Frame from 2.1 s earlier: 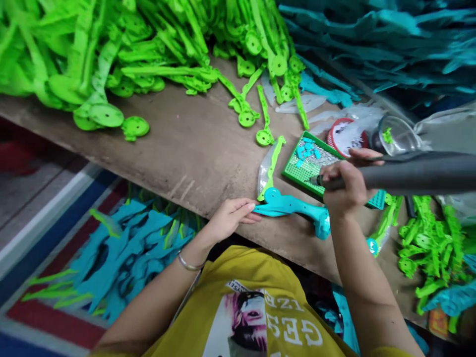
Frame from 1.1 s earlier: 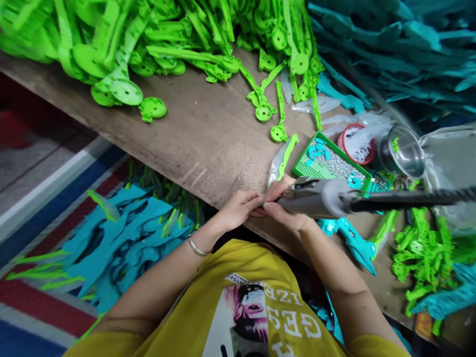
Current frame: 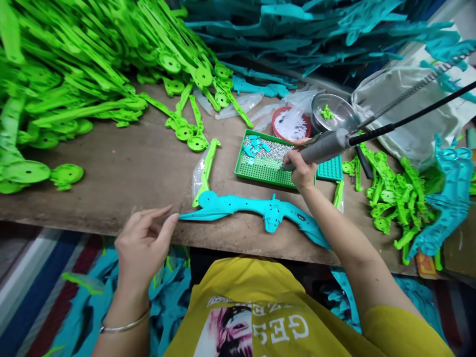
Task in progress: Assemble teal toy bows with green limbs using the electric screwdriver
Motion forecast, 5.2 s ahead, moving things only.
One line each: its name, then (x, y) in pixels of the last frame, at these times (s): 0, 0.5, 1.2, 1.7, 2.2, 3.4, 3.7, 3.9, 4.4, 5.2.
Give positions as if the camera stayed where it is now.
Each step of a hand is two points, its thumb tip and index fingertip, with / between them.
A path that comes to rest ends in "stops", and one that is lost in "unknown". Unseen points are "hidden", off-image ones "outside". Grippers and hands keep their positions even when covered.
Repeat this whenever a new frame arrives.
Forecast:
grey electric screwdriver: (321, 149) (336, 148) (425, 264) (393, 253) (436, 229) (392, 191) (388, 190) (389, 190) (403, 184) (397, 185)
teal toy bow with green limbs: (272, 211) (272, 211) (270, 210) (272, 211) (277, 211) (284, 210) (284, 210) (284, 210) (274, 209) (274, 206)
small teal cover piece: hidden hidden hidden hidden hidden hidden (307, 159) (295, 149) (296, 209) hidden
left hand: (177, 215)/(173, 209) (244, 226)/(247, 218) (327, 247)/(337, 219) (329, 242)/(335, 221) (321, 214)/(319, 203) (294, 163)/(297, 161) (293, 160)/(300, 158) (288, 151)/(297, 147) (299, 209)/(298, 211) (300, 212)/(298, 216)
right hand: (289, 150)/(294, 145) (298, 148)/(301, 145) (364, 245)/(370, 238) (342, 248)/(347, 244) (372, 227)/(368, 213) (342, 192)/(346, 183) (338, 191)/(341, 182) (340, 191)/(341, 183) (347, 187)/(347, 179) (342, 187)/(340, 179)

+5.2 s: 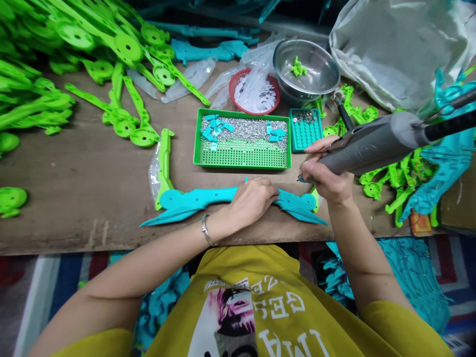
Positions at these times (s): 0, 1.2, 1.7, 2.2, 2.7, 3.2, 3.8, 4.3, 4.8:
grey electric screwdriver: (368, 147) (317, 116) (325, 109) (327, 171) (308, 162) (320, 117) (312, 111) (392, 188) (366, 189)
left hand: (275, 195)/(275, 199) (270, 204)/(277, 195) (278, 219)/(282, 197) (279, 217)/(282, 195) (275, 213)/(281, 196) (271, 199)/(265, 177) (271, 200)/(266, 177) (282, 215)/(295, 202) (283, 216)/(296, 202)
right hand: (304, 162)/(305, 151) (277, 121)/(284, 120) (282, 119)/(289, 112) (278, 185)/(280, 175) (266, 187)/(268, 175) (279, 122)/(285, 115) (272, 117)/(279, 117) (328, 187)/(336, 178) (312, 198)/(321, 193)

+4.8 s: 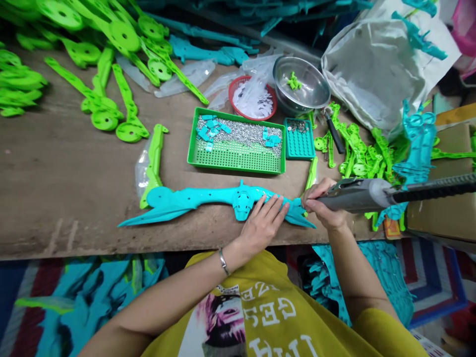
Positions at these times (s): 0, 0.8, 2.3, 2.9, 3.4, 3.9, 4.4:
grey electric screwdriver: (353, 195) (298, 123) (304, 163) (296, 121) (291, 159) (281, 137) (274, 123)
left hand: (275, 219)/(288, 206) (244, 217)/(235, 189) (245, 218)/(236, 187) (246, 218)/(231, 185) stops
right hand: (306, 202)/(313, 198) (263, 128)/(270, 133) (259, 183)/(263, 170) (258, 126)/(265, 124) (240, 173)/(246, 159) unknown

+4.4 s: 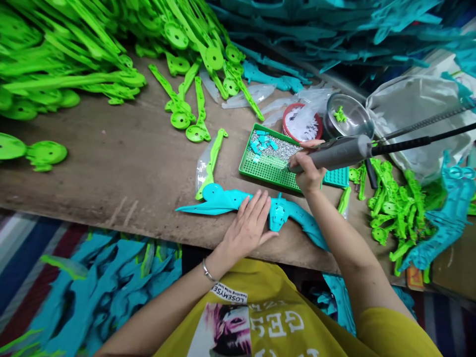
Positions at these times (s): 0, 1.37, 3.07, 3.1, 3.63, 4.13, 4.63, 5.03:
grey electric screwdriver: (336, 155) (362, 211) hidden hidden (310, 141) (312, 149) (250, 180) (315, 143)
teal toy bow with green limbs: (278, 212) (279, 212) (266, 202) (270, 203) (279, 207) stops
left hand: (277, 232)/(273, 198) (279, 235)/(273, 198) (272, 230)/(284, 222) (272, 230)/(284, 222) (270, 230)/(284, 221) (270, 230)/(284, 221) (273, 231)/(280, 226) (271, 230)/(284, 221)
right hand: (298, 152)/(301, 149) (301, 213)/(306, 197) unknown

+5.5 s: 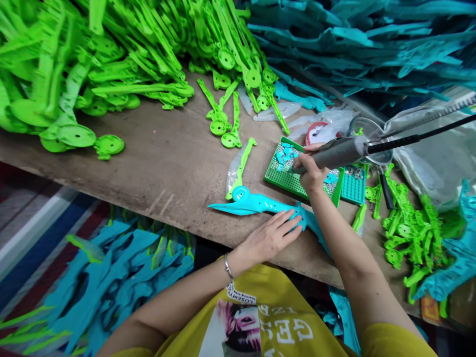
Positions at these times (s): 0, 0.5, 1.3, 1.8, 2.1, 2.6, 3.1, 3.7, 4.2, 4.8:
grey electric screwdriver: (335, 155) (317, 167) (302, 170) (363, 184) (368, 190) stops
teal toy bow with green limbs: (299, 213) (288, 211) (292, 209) (300, 224) (305, 229) (307, 229) (296, 234) (295, 232) (292, 230) (298, 226)
left hand: (289, 235)/(302, 228) (290, 238)/(300, 231) (291, 237)/(300, 231) (290, 241)/(307, 236) (289, 242)/(299, 227) (338, 275)/(327, 262) (361, 280)/(342, 270) (356, 274)/(343, 270) (349, 269)/(340, 268) (243, 243)/(240, 243)
right hand: (300, 153)/(302, 152) (270, 171)/(276, 158) (256, 177)/(257, 167) (322, 196)/(327, 172) (346, 225)/(351, 201) (356, 225)/(364, 223) (380, 252)/(378, 258) (380, 253)/(378, 257) (368, 239)/(366, 245) (255, 232)/(248, 212)

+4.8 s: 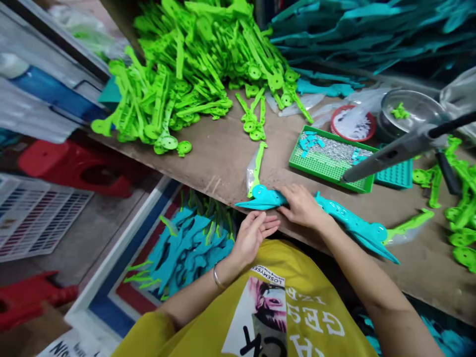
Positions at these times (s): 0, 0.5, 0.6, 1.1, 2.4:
teal toy bow with green limbs: (324, 206) (310, 211) (310, 211) (329, 207) (327, 204)
left hand: (269, 212)/(268, 215) (257, 199)/(266, 203) (258, 200)/(266, 205) (266, 205)/(270, 208) (267, 194)/(274, 202)
right hand: (280, 208)/(274, 190) (270, 197)/(264, 181) (254, 178)/(256, 174) (233, 187)/(239, 176) (240, 169)/(248, 163)

